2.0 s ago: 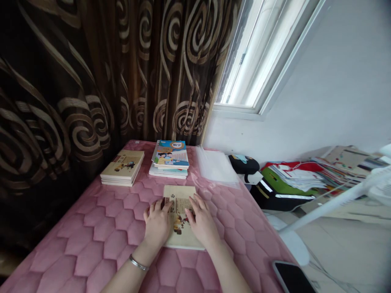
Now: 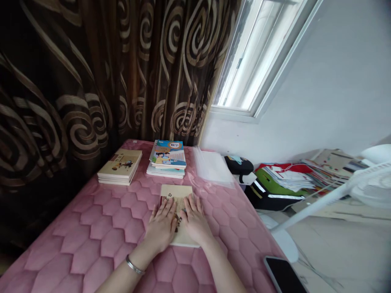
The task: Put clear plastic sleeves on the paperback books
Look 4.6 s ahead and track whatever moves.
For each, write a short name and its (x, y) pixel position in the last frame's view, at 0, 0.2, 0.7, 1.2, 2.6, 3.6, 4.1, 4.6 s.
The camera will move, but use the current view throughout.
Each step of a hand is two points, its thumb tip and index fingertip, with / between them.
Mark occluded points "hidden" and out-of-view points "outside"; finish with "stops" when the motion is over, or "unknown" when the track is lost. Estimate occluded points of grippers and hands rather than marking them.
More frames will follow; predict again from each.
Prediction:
left hand: (174, 219)/(176, 204) (174, 219)/(176, 204) (172, 219)/(175, 203) (175, 221)/(177, 204) (169, 211)/(163, 198) (164, 202)/(158, 197) (166, 205)/(160, 199) (165, 205)/(163, 205)
right hand: (182, 211)/(185, 199) (177, 207)/(177, 196) (177, 199)/(183, 189) (183, 219)/(183, 205) (192, 214)/(191, 205) unknown

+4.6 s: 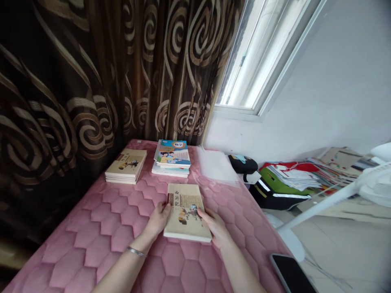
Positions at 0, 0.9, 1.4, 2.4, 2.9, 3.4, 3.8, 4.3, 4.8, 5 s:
clear plastic book sleeve: hidden hidden hidden (177, 158) (174, 165) (178, 177) stops
left hand: (172, 202)/(170, 203) (155, 197)/(156, 190) (158, 200)/(162, 191) (160, 199)/(159, 194) (160, 200)/(159, 193) (160, 199)/(159, 194) (160, 199)/(160, 193) (163, 195)/(163, 199) stops
right hand: (197, 209)/(193, 207) (193, 229)/(177, 222) (193, 234)/(186, 224) (191, 162)/(190, 164) (188, 166)/(187, 162) (179, 233)/(176, 213) (182, 229)/(177, 215) (190, 204)/(193, 211) (181, 199)/(176, 194) (173, 207)/(167, 197)

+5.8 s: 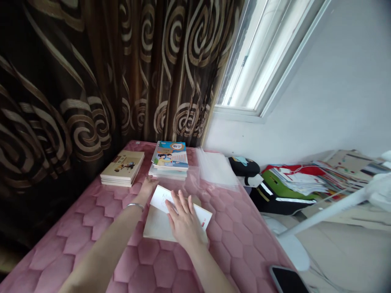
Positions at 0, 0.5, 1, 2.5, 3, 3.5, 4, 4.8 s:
left hand: (160, 180)/(157, 177) (159, 184)/(158, 183) (162, 194)/(158, 182) (161, 191)/(158, 183) (164, 195)/(157, 184) stops
right hand: (170, 214)/(165, 201) (169, 213)/(166, 201) (169, 214)/(165, 202) (195, 197)/(201, 188) (197, 196)/(201, 188) (197, 197)/(202, 206) (197, 198)/(201, 193) (197, 197)/(202, 189)

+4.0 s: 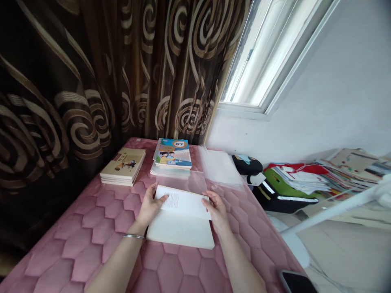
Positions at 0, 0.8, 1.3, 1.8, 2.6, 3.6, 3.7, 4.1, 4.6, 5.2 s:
beige illustrated paperback book: (181, 217) (181, 216) (182, 216) (181, 216) (180, 241) stops
clear plastic book sleeve: (181, 181) (182, 181) (182, 182) (182, 183) (180, 197) stops
left hand: (167, 195)/(159, 184) (167, 194)/(159, 184) (167, 194)/(159, 184) (167, 195)/(160, 185) (162, 212)/(154, 198) (160, 212)/(154, 201) (160, 212)/(154, 201) (158, 210)/(154, 200) stops
right hand: (202, 199)/(206, 193) (202, 198)/(207, 189) (202, 197)/(206, 188) (204, 197)/(207, 190) (204, 213)/(206, 203) (208, 216)/(210, 208) (211, 217)/(214, 218) (209, 216)/(210, 224) stops

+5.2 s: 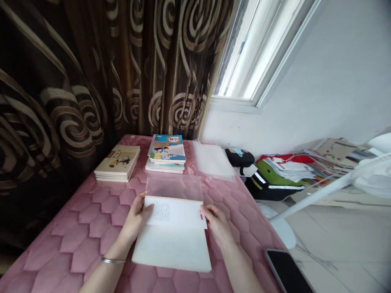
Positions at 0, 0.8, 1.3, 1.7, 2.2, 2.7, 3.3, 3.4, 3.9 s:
left hand: (154, 203)/(150, 192) (156, 206)/(150, 193) (154, 203)/(151, 196) (153, 202)/(150, 196) (153, 201)/(151, 198) (153, 204)/(150, 197) (153, 201)/(150, 198) (152, 200)/(150, 197) (153, 202)/(152, 207)

